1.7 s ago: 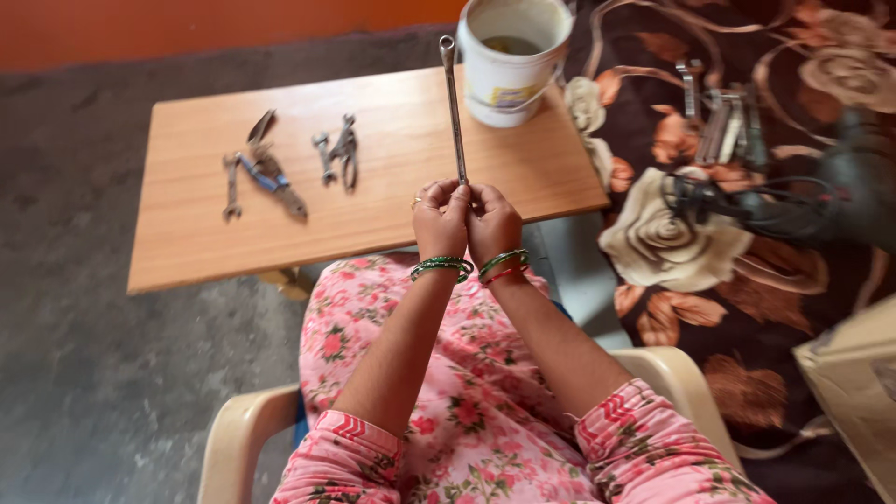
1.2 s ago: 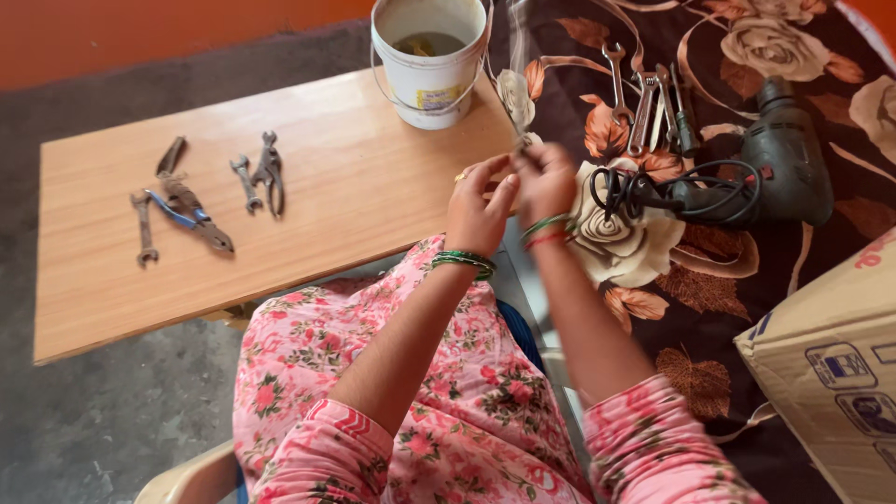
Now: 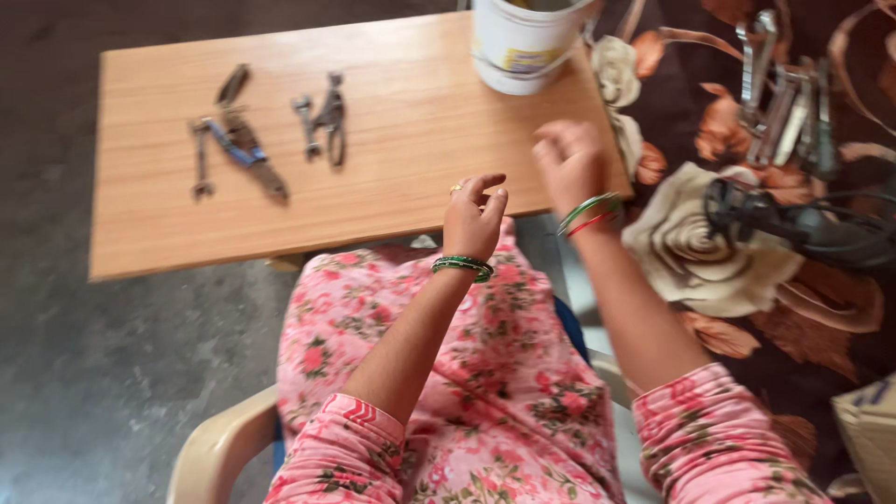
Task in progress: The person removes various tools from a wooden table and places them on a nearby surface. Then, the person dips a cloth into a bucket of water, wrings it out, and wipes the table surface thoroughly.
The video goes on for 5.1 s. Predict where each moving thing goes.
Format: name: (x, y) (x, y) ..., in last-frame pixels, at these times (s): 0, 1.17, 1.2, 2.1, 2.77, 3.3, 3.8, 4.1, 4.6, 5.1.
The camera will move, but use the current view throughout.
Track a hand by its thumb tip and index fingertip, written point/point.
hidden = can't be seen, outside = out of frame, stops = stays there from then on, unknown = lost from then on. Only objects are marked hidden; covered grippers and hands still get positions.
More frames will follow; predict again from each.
dark metal pliers: (335, 126) (345, 132) (346, 135) (387, 189) (452, 190) (631, 166) (819, 117) (800, 119) (826, 116) (826, 116)
left hand: (503, 191)/(501, 178) (369, 174)/(364, 170) (369, 174)/(368, 175) (384, 205)/(378, 206) (443, 224)/(436, 218) (610, 220)/(605, 199) (592, 204)/(588, 189) (577, 208)/(573, 195) (550, 215)/(546, 199) (413, 216)/(422, 204)
right hand: (544, 146)/(546, 138) (417, 208)/(417, 191) (418, 209)/(418, 192) (405, 218)/(411, 206) (460, 237)/(456, 219) (631, 214)/(623, 196) (816, 153)/(817, 142) (795, 154)/(802, 138) (725, 127)/(740, 110) (424, 233)/(401, 200)

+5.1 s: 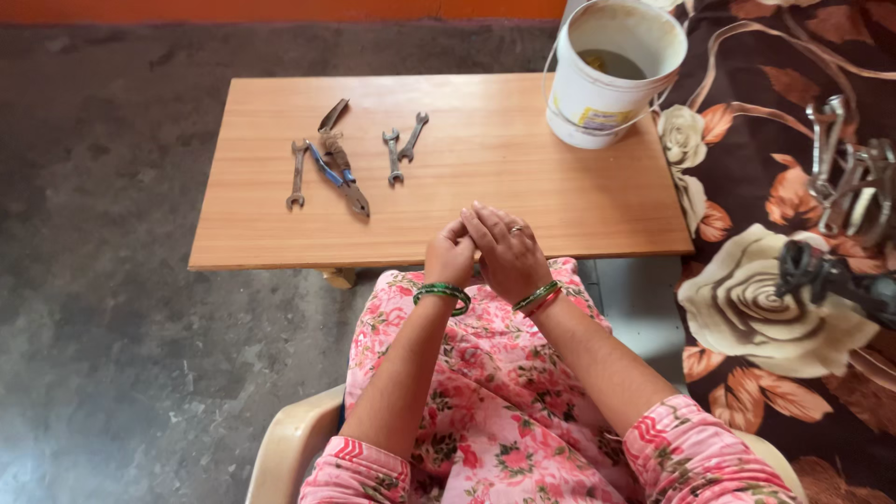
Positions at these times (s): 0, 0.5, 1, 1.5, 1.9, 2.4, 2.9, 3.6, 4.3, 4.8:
silver open-ended spanner: (393, 158) (393, 158) (390, 162) (439, 198) (469, 221) (555, 197) (817, 130) hidden hidden hidden
left hand: (475, 227)/(483, 217) (433, 194)/(409, 168) (405, 181)/(393, 176) (443, 215)/(438, 210) (480, 246)/(482, 237) (565, 261)/(559, 239) (508, 235)/(502, 212) (463, 247)/(456, 227) (456, 243)/(452, 227) (449, 195)/(443, 170)
right hand: (486, 243)/(472, 209) (475, 237)/(477, 201) (473, 235)/(478, 202) (470, 235)/(470, 223) (503, 243)/(490, 243) (566, 241)/(561, 233) (812, 160)/(815, 148) (861, 177)/(895, 159) (486, 223)/(484, 208) (465, 227)/(470, 208)

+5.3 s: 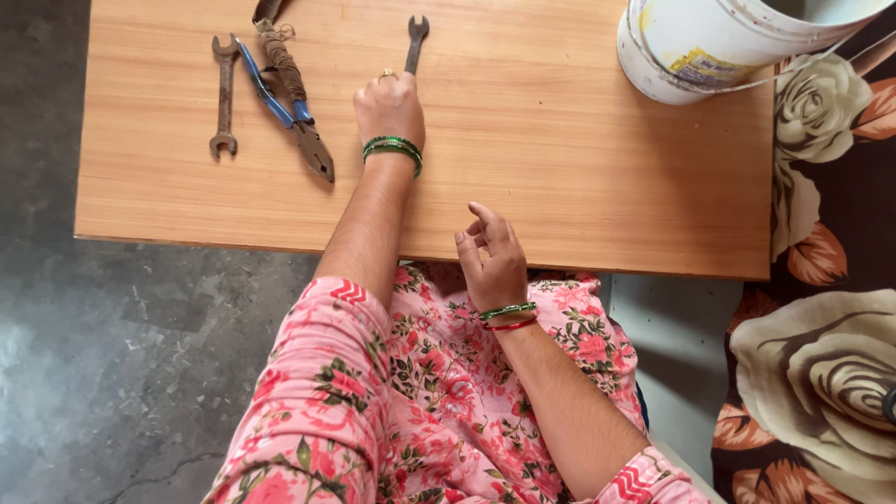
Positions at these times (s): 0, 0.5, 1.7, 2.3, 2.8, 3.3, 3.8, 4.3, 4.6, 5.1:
small dark open-ended spanner: (413, 56) (454, 190) outside hidden hidden hidden hidden hidden hidden hidden
blue-handled pliers: (293, 109) (293, 109) (293, 109) (293, 109) (293, 109) (293, 109) (309, 110) (417, 149) (589, 354) outside
left hand: (407, 94)/(407, 90) (426, 193)/(427, 190) (649, 348)/(669, 296) (642, 309)/(647, 267) (530, 294)/(533, 252) (396, 169)/(344, 130) (342, 155)/(318, 156) (382, 212)/(396, 223) (486, 314)/(494, 307) (749, 351)/(745, 277)
right hand: (463, 234)/(474, 205) (461, 246)/(475, 209) outside outside (576, 261)/(573, 240) (472, 255)/(475, 222) (468, 242)/(474, 208) (490, 259)/(520, 209) (589, 286)/(617, 251) (771, 269)/(840, 231)

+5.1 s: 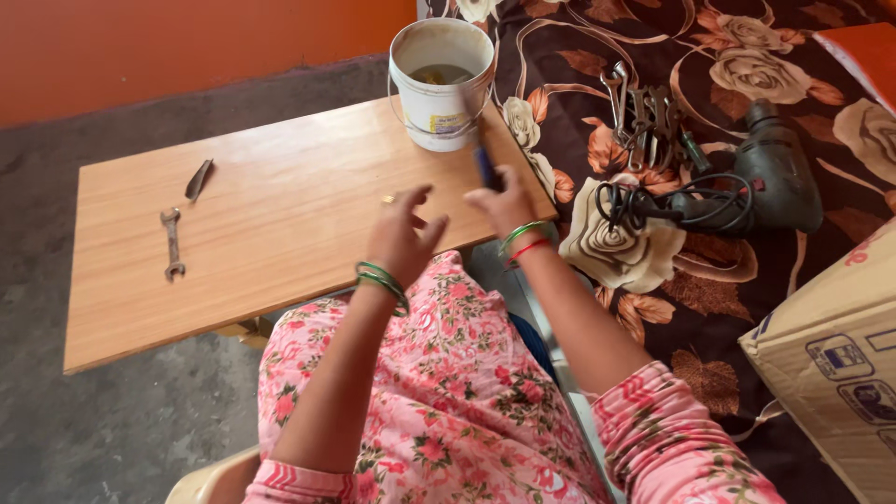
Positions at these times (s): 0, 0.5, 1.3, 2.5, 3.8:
blue-handled pliers: (484, 161) (584, 87) (600, 82) hidden (618, 99)
rusty open-ended spanner: (172, 244) (172, 244) (172, 244) (172, 244) (359, 201)
left hand: (442, 220)/(426, 189) (411, 246)/(399, 226) (363, 251)/(357, 237) (278, 240)/(235, 224) (369, 240)/(375, 237)
right hand: (466, 192)/(494, 165) (572, 121)/(595, 93) (580, 113)/(582, 113) (355, 259)/(350, 233) (377, 241)/(372, 236)

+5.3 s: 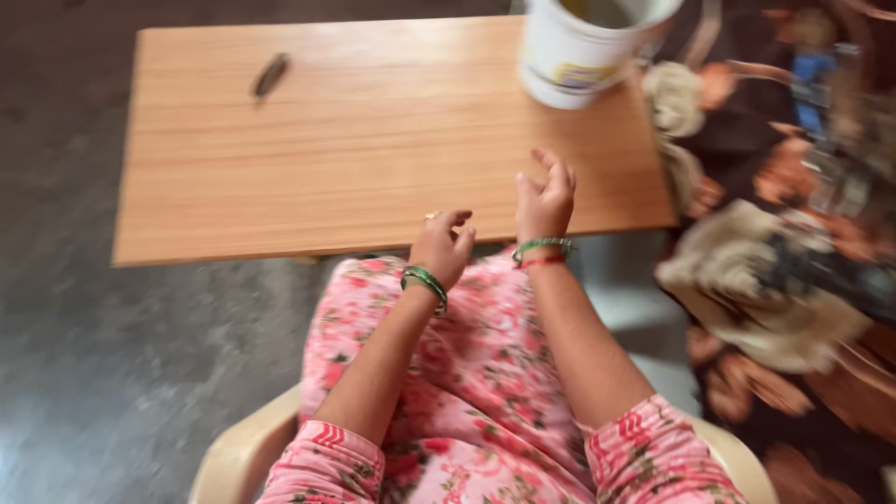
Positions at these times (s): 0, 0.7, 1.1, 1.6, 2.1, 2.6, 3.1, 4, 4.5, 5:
short dark blade-like piece: (270, 76) (270, 76) (307, 80) (438, 194) (795, 161) hidden hidden hidden hidden hidden
white plastic bucket: (588, 43) (588, 43) (588, 43) (588, 43) (588, 43) (588, 43) (588, 43) (561, 110) (545, 179) (545, 179)
yellow cloth: (561, 4) (561, 4) (561, 4) (561, 4) (561, 4) (561, 4) (561, 4) (561, 4) (561, 4) (524, 160)
left hand: (468, 228)/(465, 214) (299, 100)/(274, 87) (309, 102)/(302, 104) (443, 222)/(427, 192) (442, 259)/(423, 224) (431, 257)/(417, 226) (432, 239)/(408, 203) (438, 236)/(420, 205) (521, 180)/(522, 141) (526, 180)/(525, 158)
right hand: (524, 176)/(538, 151) (433, 200)/(432, 182) (436, 199)/(435, 181) (451, 201)/(445, 183) (753, 173)/(780, 163) (724, 163)/(753, 140) (588, 94)/(625, 29) (544, 167)/(566, 163) (531, 207)/(543, 209) (512, 192)/(513, 191)

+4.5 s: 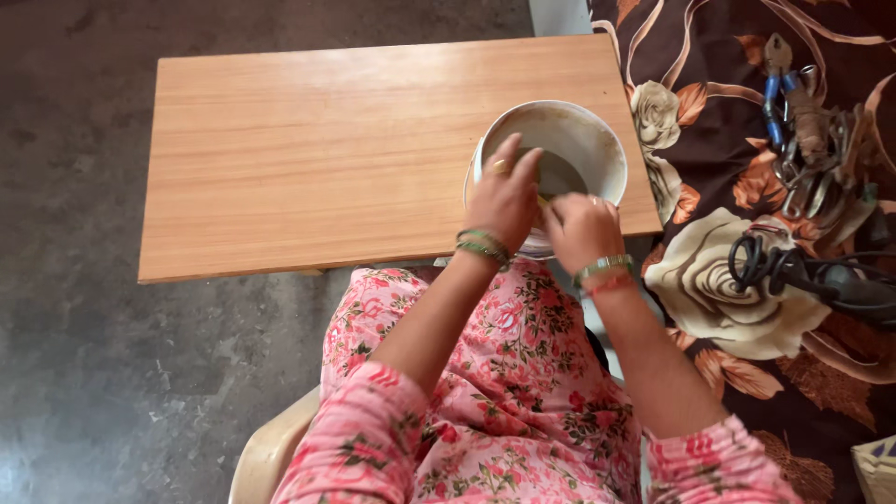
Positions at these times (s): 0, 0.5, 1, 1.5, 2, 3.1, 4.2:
yellow cloth: (542, 200) (528, 165) (550, 173) (565, 171) hidden (588, 140) (611, 147)
left hand: (531, 188)/(532, 151) (534, 189)/(533, 167) (549, 173)/(513, 111) (537, 126)/(538, 126) (552, 189)/(544, 193) (555, 153)/(549, 108) (559, 158)/(599, 106)
right hand: (539, 215)/(551, 216) (517, 201)/(517, 199) (569, 125)/(566, 124) (601, 148)/(599, 128) (563, 182)/(563, 175) (610, 112)/(623, 86) (592, 173)/(585, 161)

